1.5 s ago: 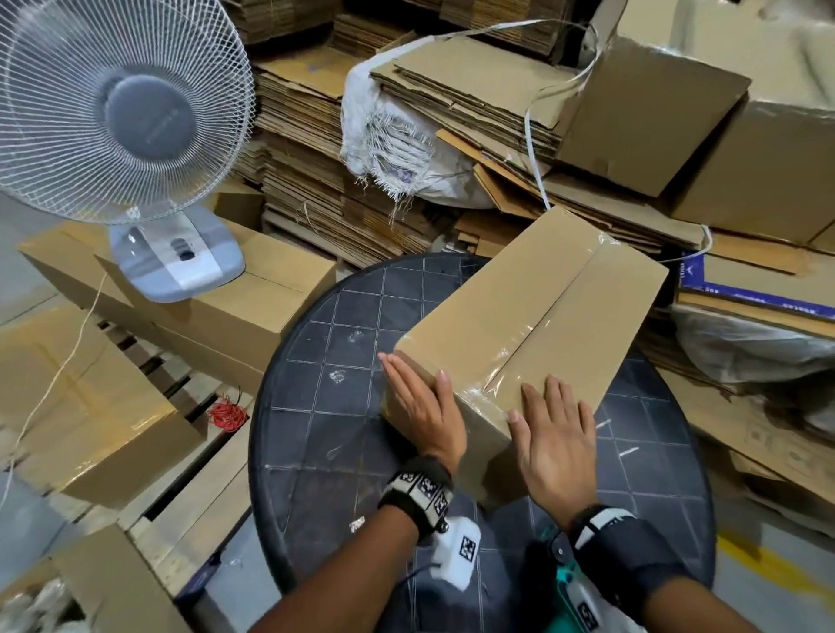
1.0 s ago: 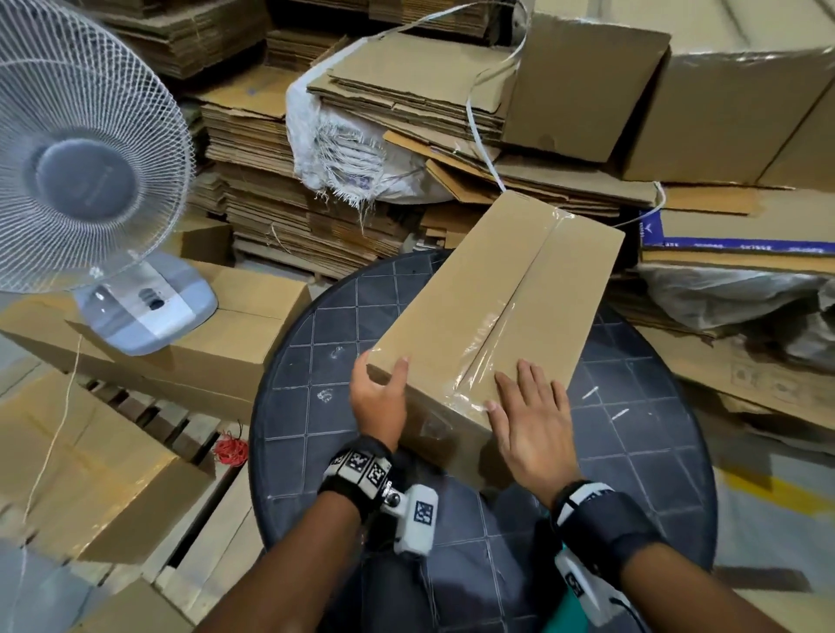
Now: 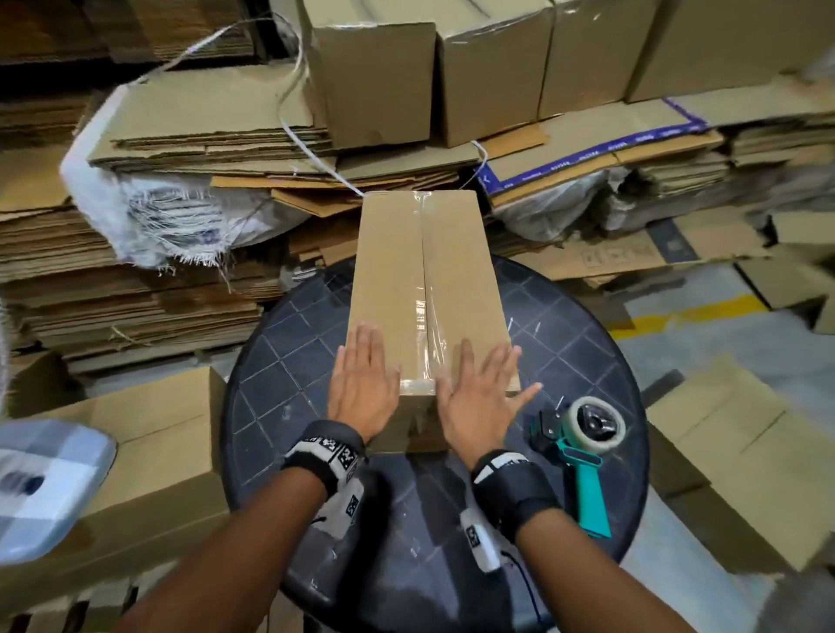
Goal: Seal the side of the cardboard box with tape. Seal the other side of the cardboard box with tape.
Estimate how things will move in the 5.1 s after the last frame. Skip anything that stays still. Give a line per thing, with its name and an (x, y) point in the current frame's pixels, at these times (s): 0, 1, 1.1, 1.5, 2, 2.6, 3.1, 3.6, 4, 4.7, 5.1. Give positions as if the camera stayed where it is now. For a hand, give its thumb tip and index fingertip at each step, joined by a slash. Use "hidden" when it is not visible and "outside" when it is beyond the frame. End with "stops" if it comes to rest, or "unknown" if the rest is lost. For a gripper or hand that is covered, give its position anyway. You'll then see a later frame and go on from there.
taped cardboard box: (425, 303) (404, 332) (393, 337) (385, 333) (395, 335) (405, 334) (408, 318) (413, 311) (420, 304) stops
teal tape dispenser: (581, 448) (581, 448) (581, 448) (581, 448) (581, 448) (581, 448) (581, 448) (581, 448) (581, 448) (598, 446) (605, 426)
left hand: (395, 361)/(373, 326) (379, 398)/(349, 388) (390, 417)/(352, 409) (323, 379)/(341, 323) (341, 368)/(351, 343) (293, 384)/(264, 380) (273, 314)/(252, 294) (337, 364)/(317, 353) (422, 352)/(415, 327) (510, 371)/(486, 336) (509, 371)/(490, 328)
right hand: (445, 373)/(470, 338) (491, 417)/(501, 357) (507, 393)/(507, 343) (413, 406)/(414, 381) (483, 372)/(474, 338) (454, 348)/(443, 330) (381, 381)/(403, 356) (446, 411)/(469, 342) (516, 409)/(545, 376) (567, 483)/(572, 494) (566, 469)/(561, 461)

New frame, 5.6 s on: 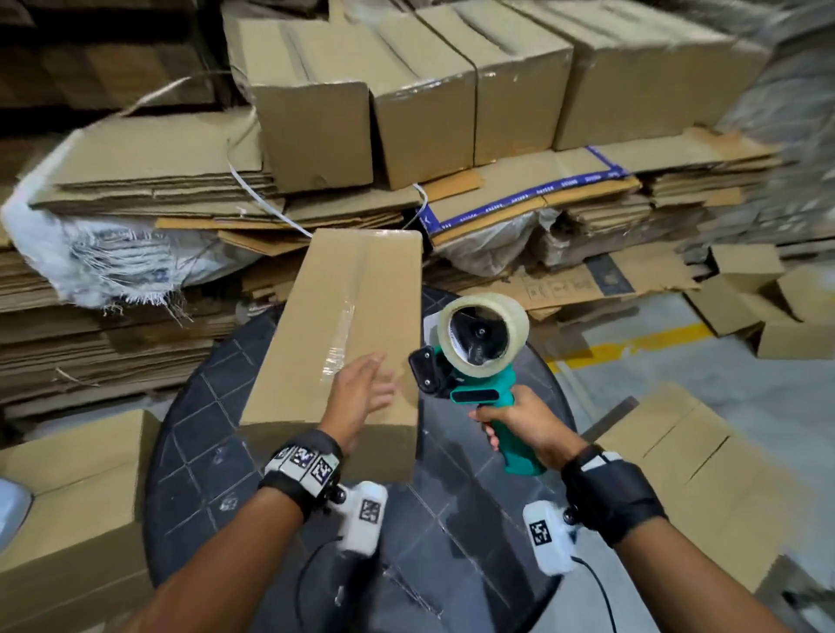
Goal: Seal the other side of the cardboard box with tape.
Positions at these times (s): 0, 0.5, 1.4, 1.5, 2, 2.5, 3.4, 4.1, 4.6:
teal tape dispenser: (479, 369) (354, 368) (288, 385) (290, 384) (280, 385) (271, 368) (281, 371) (282, 385) (287, 389)
left hand: (377, 358)/(388, 355) (288, 376)/(305, 379) (275, 429)/(279, 398) (275, 433)/(280, 400) (268, 442)/(276, 430) (254, 427)/(258, 425) (267, 423)/(278, 423) (225, 400)/(215, 422) (252, 425)/(242, 445)
right hand: (473, 416)/(479, 414) (364, 417)/(377, 413) (315, 435)/(326, 426) (322, 434)/(326, 426) (318, 430)/(325, 420) (311, 415)/(311, 409) (317, 418)/(322, 412) stops

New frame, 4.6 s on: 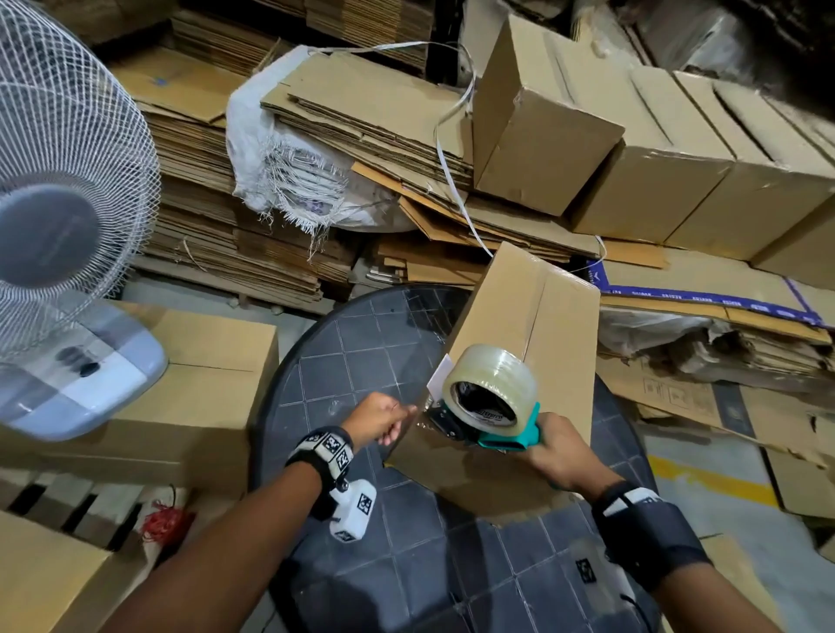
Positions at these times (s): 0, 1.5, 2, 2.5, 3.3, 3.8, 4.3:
teal tape dispenser: (489, 407) (655, 511) (664, 509) (697, 521) (716, 553) (684, 536) (624, 558)
left hand: (412, 411)/(400, 427) (423, 402)/(430, 411) (490, 469)/(493, 431) (504, 471)/(498, 427) (543, 483)/(529, 442) (541, 483)/(530, 441) (538, 489)/(531, 438)
right hand: (501, 447)/(504, 442) (618, 520)/(628, 520) (621, 515)/(621, 507) (648, 535)/(653, 532) (686, 581)/(684, 566) (651, 570)/(656, 577) (567, 572)/(573, 590)

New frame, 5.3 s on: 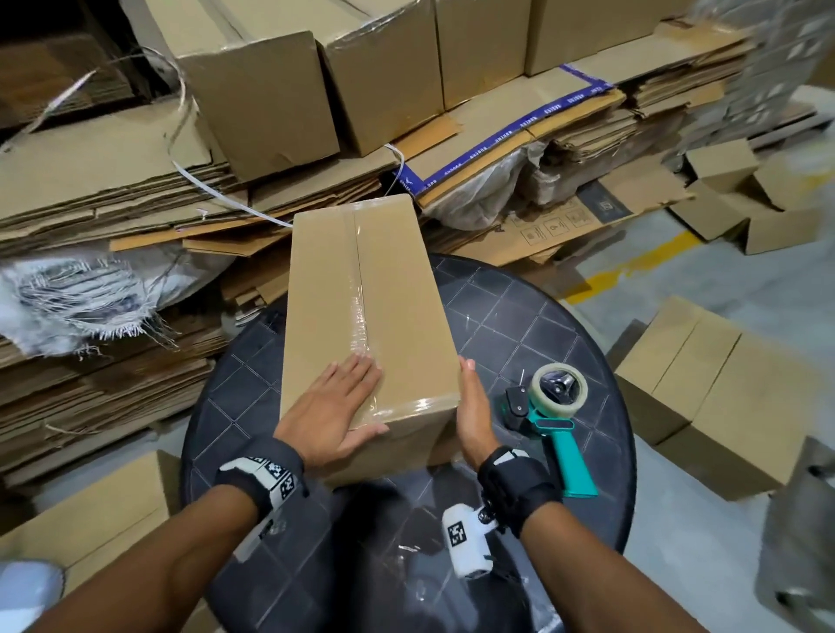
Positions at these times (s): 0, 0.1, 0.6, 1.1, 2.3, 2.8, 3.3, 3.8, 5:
left hand: (385, 422)/(377, 368) (388, 428)/(379, 371) (387, 439)/(370, 385) (387, 424)/(374, 366) (388, 426)/(372, 368) (389, 431)/(376, 366) (365, 397)/(352, 359) (273, 398)/(273, 388) (312, 430)/(248, 444)
right hand: (463, 357)/(445, 358) (458, 364)/(454, 351) (408, 419)/(418, 383) (408, 418)/(408, 373) (441, 416)/(425, 367) (433, 413)/(422, 366) (397, 421)/(412, 367) (378, 427)/(406, 383) (400, 375)/(385, 379)

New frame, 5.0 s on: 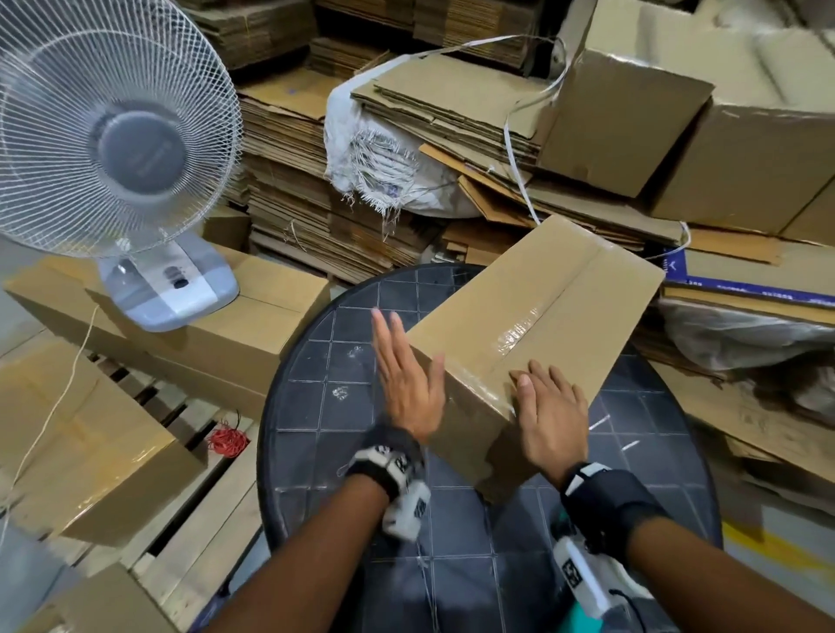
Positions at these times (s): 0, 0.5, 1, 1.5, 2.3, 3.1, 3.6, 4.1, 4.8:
taped cardboard box: (524, 342) (529, 332) (529, 331) (540, 319) (528, 313) (548, 335) outside hidden hidden
left hand: (436, 345)/(393, 314) (437, 332)/(385, 327) (456, 361)/(411, 336) (480, 340)/(462, 302) (475, 345)/(464, 300) (525, 282)/(507, 290) outside unknown
right hand: (529, 377)/(509, 374) (527, 382)/(511, 383) (514, 377)/(512, 386) (499, 386)/(515, 385) (536, 401)/(597, 407) (632, 356)/(645, 387) outside unknown

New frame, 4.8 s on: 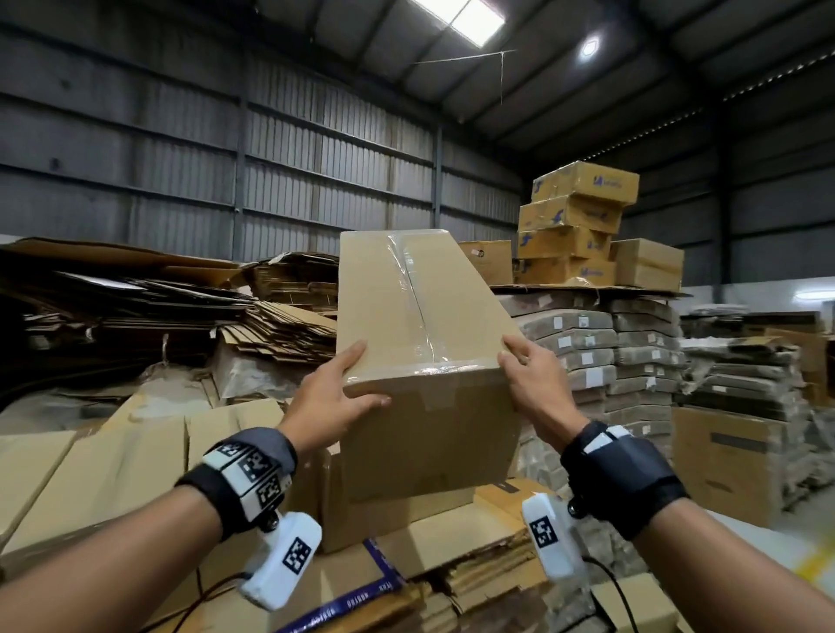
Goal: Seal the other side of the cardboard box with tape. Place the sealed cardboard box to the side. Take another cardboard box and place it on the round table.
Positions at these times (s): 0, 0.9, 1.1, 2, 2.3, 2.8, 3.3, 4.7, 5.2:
taped cardboard box: (424, 359) (451, 383) (447, 384) (431, 398) stops
left hand: (389, 397)/(362, 338) (432, 371)/(425, 351) (428, 368)/(421, 348) (454, 469)/(441, 450) outside outside outside outside unknown
right hand: (503, 348)/(504, 333) (469, 377)/(479, 356) (457, 388)/(467, 357) (497, 455)/(502, 429) outside outside unknown

